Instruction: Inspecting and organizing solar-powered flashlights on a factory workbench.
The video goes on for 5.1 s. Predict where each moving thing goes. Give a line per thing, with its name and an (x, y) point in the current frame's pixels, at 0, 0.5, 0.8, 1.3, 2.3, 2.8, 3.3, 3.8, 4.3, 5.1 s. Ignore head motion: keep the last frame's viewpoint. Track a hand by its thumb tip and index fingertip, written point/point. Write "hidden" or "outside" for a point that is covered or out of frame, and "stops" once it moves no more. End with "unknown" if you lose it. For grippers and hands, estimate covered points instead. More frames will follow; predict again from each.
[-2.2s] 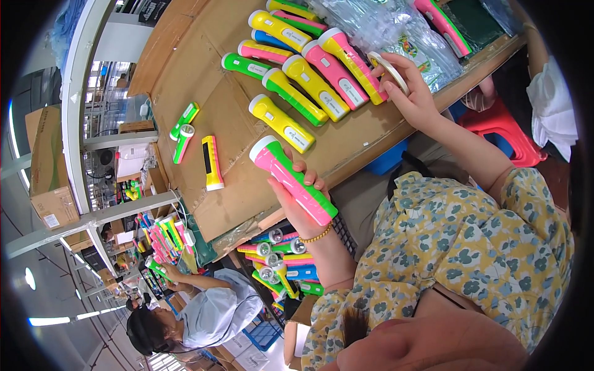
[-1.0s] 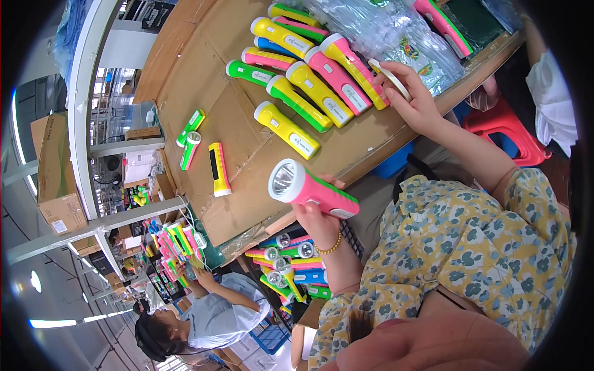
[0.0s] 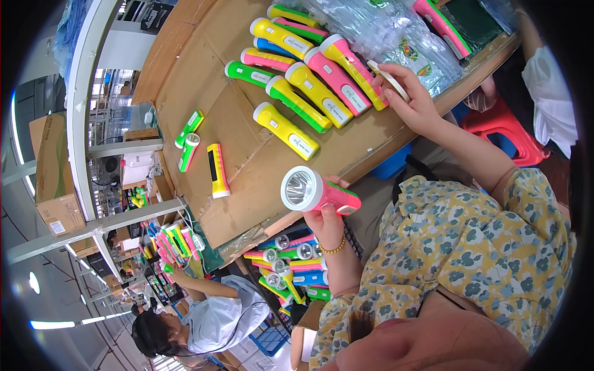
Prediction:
pink and green flashlight: (321, 194) (319, 199) (317, 199) (311, 199) (309, 185) (309, 186) (310, 190) (323, 175) (321, 176) (318, 177)
left hand: (327, 208)/(313, 174) (321, 215)/(307, 177) (306, 218)/(296, 174) (282, 202)/(298, 168) (295, 188)/(302, 159) (284, 190)/(309, 156) (287, 193)/(302, 160) (312, 185)/(304, 160) unknown

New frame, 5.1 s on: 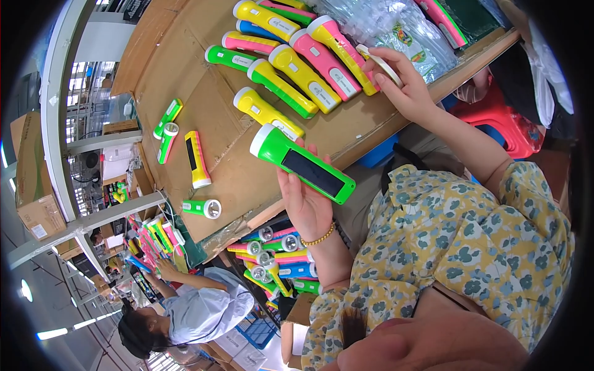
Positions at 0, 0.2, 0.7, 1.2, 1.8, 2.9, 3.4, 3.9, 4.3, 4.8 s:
pink and green flashlight: (303, 165) (303, 165) (305, 176) (318, 177) (319, 166) (346, 167) (349, 172) (339, 173) (332, 159) (329, 150)
roll of white tape: (381, 66) (381, 66) (381, 65) (382, 93) (375, 122) (357, 125) (363, 120) (362, 124) (357, 131) hidden
left hand: (292, 175)/(281, 149) (290, 174)/(283, 149) (294, 194)/(293, 152) (348, 178)/(305, 157) (303, 163)/(310, 144) (350, 183)/(334, 155) (353, 192)/(340, 162) (321, 178)/(323, 147) (321, 162)/(314, 142) (341, 161)/(307, 141)
right hand: (379, 78)/(369, 52) (379, 78)/(369, 51) (380, 78)/(373, 51) (386, 112)/(374, 80) (381, 137)/(377, 134) (365, 155)/(348, 141) (364, 156)/(349, 139) (364, 140)/(365, 136) (359, 152)/(360, 144) (352, 154)/(357, 145)

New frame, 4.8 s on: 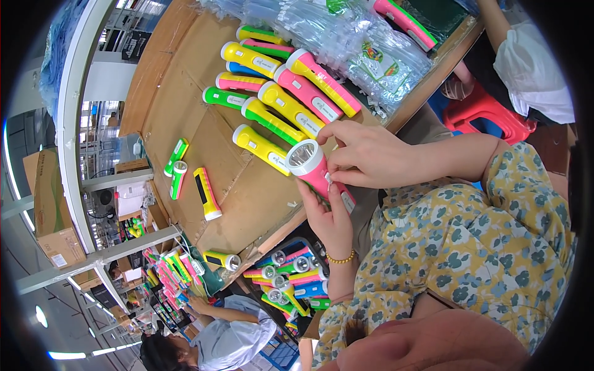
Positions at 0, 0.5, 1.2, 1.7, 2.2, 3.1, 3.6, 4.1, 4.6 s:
pink and green flashlight: (319, 176) (319, 178) (318, 180) (311, 184) (305, 213) outside (411, 7) stops
roll of white tape: hidden hidden hidden hidden (327, 170) (453, 15) (452, 16) (395, 39) (315, 157)
yellow and green flashlight: (221, 260) (221, 260) (221, 260) (221, 260) (221, 260) (221, 260) (215, 255) (209, 270) (277, 226)
left hand: (332, 185)/(300, 171) (324, 185)/(300, 172) (318, 191)/(297, 175) (328, 187)/(285, 181) (330, 198)/(292, 194) (227, 239)/(212, 248) (230, 241)/(220, 253) (225, 261)/(209, 278) (296, 207)/(238, 220)
right hand: (338, 178)/(343, 169) (335, 183)/(343, 171) (336, 183)/(341, 170) (341, 185)/(344, 177) (329, 169)/(324, 162) (423, 21)/outside (431, 20)/(436, 0) (388, 56)/(383, 19) (333, 203)/(300, 171)

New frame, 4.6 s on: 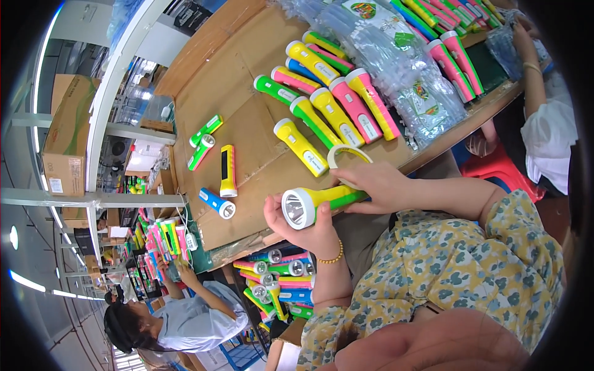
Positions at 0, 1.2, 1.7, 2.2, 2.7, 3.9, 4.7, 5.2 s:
roll of white tape: (350, 164) (381, 129) (382, 131) stops
left hand: (326, 200)/(264, 198) (293, 197)/(311, 172) (296, 195)/(313, 172) (293, 192)/(311, 170) (289, 197)/(308, 170) (289, 202)/(311, 174) (285, 200)/(304, 173) (301, 201)/(314, 173)
right hand: (353, 211)/(333, 172) (386, 137)/(382, 109) (389, 138)/(386, 110) (390, 138)/(386, 111) (390, 141)/(385, 113) stops

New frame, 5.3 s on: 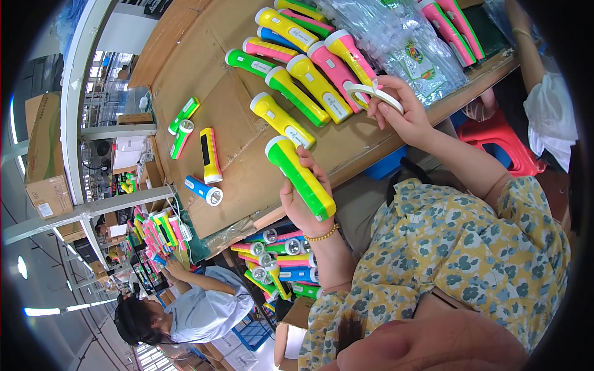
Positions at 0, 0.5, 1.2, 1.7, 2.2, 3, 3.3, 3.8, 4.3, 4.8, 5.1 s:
roll of white tape: (374, 99) (375, 100) (376, 102) (376, 103) (376, 104) (375, 104) (372, 105) (373, 106) (372, 97) (369, 157) (373, 138)
yellow and green flashlight: (301, 179) (307, 177) (324, 167) (317, 164) (313, 180) (320, 192) (318, 192) (215, 264) (310, 187) (329, 178) (342, 188)
left hand: (287, 180)/(295, 148) (293, 184)/(299, 149) (333, 183)/(311, 152) (324, 173)/(294, 154) (301, 186)/(303, 151) (348, 178)/(290, 173) (333, 179)/(287, 176) (238, 298)/(184, 307) (271, 183)/(290, 158) (333, 182)/(319, 153) (360, 202)/(336, 159)
right hand: (383, 107)/(373, 80) (383, 108)/(373, 81) (382, 110)/(372, 86) (383, 111)/(371, 85) (383, 113)/(371, 89) (382, 114)/(370, 91) (379, 114)/(368, 92) (380, 118)/(369, 94) (382, 110)/(366, 89) (373, 168)/(344, 146) (365, 160)/(346, 123)

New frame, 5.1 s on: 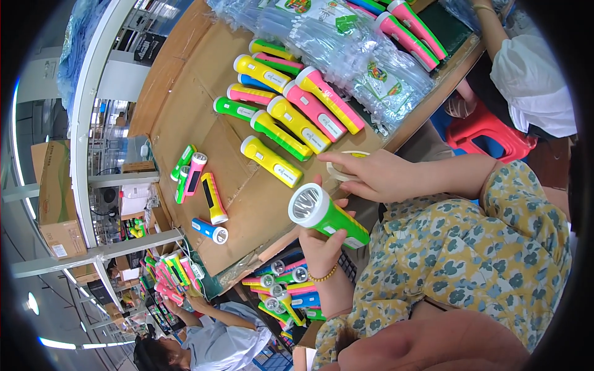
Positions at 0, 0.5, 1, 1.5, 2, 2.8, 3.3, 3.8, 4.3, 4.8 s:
roll of white tape: (349, 166) (339, 173) (345, 154) (343, 164) (345, 166) (343, 169) (343, 172) (343, 174) (409, 79) (440, 26)
yellow and green flashlight: (328, 216) (333, 219) (323, 211) (324, 201) (319, 199) (313, 200) (333, 218) (313, 191) (408, 23) (420, 12)
left hand: (345, 227)/(319, 191) (347, 231)/(327, 197) (333, 214)/(313, 189) (340, 204)/(310, 186) (328, 205)/(310, 190) (329, 204)/(303, 192) (336, 203)/(313, 194) (290, 202)/(287, 177) (276, 212)/(266, 196) (285, 223)/(269, 207)
right hand: (345, 187)/(322, 157) (343, 187)/(330, 175) (348, 172)/(346, 167) (341, 203)/(341, 194) (339, 203)/(346, 193) (338, 203)/(340, 195) (327, 196)/(333, 203) (344, 207)/(331, 167) (422, 41)/(432, 19) (434, 33)/(443, 20)

